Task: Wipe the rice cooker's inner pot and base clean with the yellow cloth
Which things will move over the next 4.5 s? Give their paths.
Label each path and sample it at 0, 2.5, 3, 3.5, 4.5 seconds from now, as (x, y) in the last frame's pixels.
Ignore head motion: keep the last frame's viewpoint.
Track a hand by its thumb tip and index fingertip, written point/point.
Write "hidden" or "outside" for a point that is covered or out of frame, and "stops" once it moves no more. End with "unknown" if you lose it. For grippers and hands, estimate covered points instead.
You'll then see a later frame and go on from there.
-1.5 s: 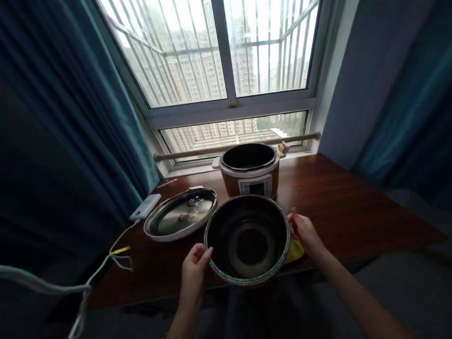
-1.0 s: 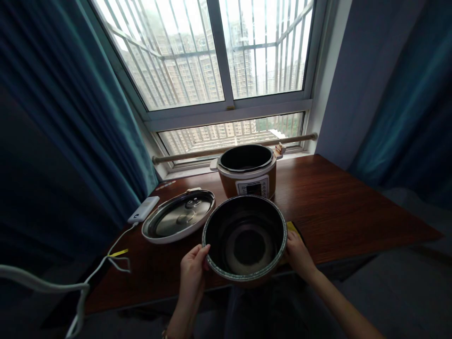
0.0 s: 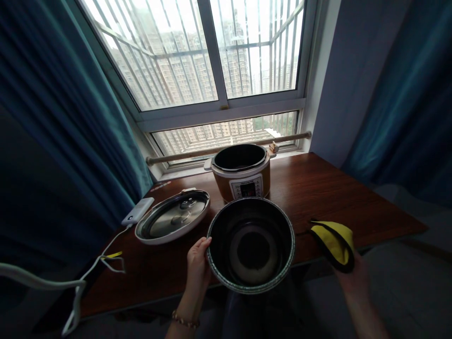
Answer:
yellow cloth: (333, 244) (288, 228) (288, 228) (288, 228) (331, 220)
left hand: (214, 238)/(208, 248) (213, 237)/(210, 251) (213, 236)/(211, 249) (213, 236)/(211, 250) (257, 292)/(261, 281)

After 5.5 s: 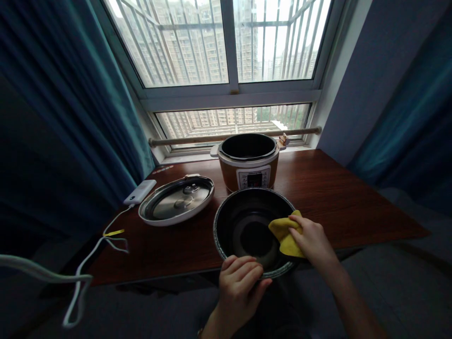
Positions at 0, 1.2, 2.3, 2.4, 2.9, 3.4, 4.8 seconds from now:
yellow cloth: (288, 234) (276, 207) (283, 248) (283, 249) (286, 249) (284, 247) (262, 195)
left hand: (268, 277)/(268, 274) (267, 278)/(266, 276) (264, 273)/(263, 256) (257, 267)/(260, 256) (256, 268)/(260, 260) (256, 267)/(257, 265) (258, 270)/(257, 265)
right hand: (292, 226)/(287, 217) (274, 203)/(270, 201) (288, 247)/(282, 246) (288, 245)/(285, 249) (266, 261)/(264, 268) (283, 248)/(285, 258) (266, 191)/(257, 194)

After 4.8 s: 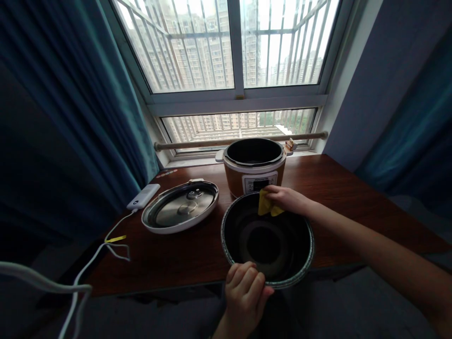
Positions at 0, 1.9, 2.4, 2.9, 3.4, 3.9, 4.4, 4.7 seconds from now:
yellow cloth: (269, 202) hidden (267, 199) (293, 249) (275, 280) (265, 293) (249, 280) (237, 269)
left hand: (270, 289)/(267, 282) (269, 288)/(267, 281) (269, 287)/(267, 280) (273, 293)/(266, 284) (265, 301)/(277, 291) (245, 312)/(260, 286) (289, 288)/(290, 268) (252, 274)/(257, 273)

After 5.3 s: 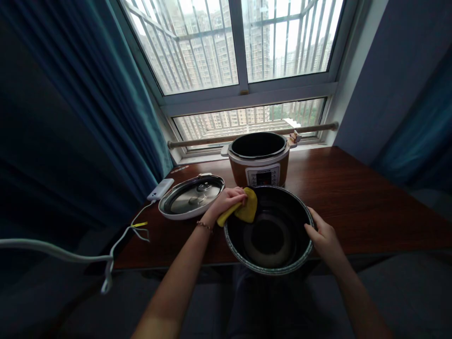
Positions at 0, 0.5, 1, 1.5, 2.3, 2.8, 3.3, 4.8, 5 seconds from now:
yellow cloth: (241, 206) (252, 200) (235, 224) (243, 267) (234, 242) hidden hidden (245, 261) (233, 251)
left hand: (247, 197)/(244, 208) (251, 186)/(256, 194) (237, 217)/(240, 228) (288, 266)/(286, 276) (246, 237)/(237, 244) unknown
right hand: (305, 223)/(301, 208) (305, 222)/(302, 208) (305, 223)/(302, 208) (305, 223)/(303, 208) (305, 224)/(302, 208) (305, 223)/(303, 208) (305, 224)/(303, 208) (290, 221)/(296, 204) (223, 254)/(234, 243)

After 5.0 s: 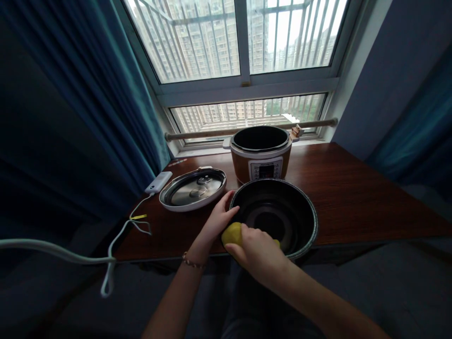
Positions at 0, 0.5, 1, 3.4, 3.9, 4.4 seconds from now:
yellow cloth: (240, 239) (267, 262) (288, 200) (266, 198) (277, 201) (290, 203)
right hand: (231, 242)/(240, 232) (265, 254)/(282, 267) (290, 211)/(287, 213) (262, 213)/(258, 216) unknown

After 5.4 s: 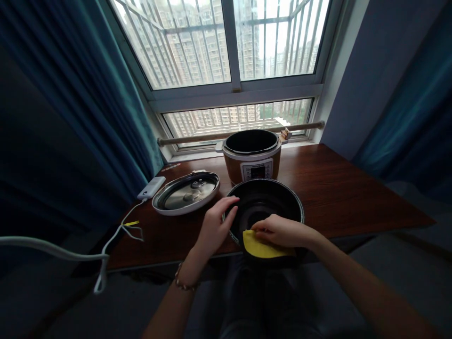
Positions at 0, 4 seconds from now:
right hand: (258, 235)/(254, 239) (297, 204)/(290, 192)

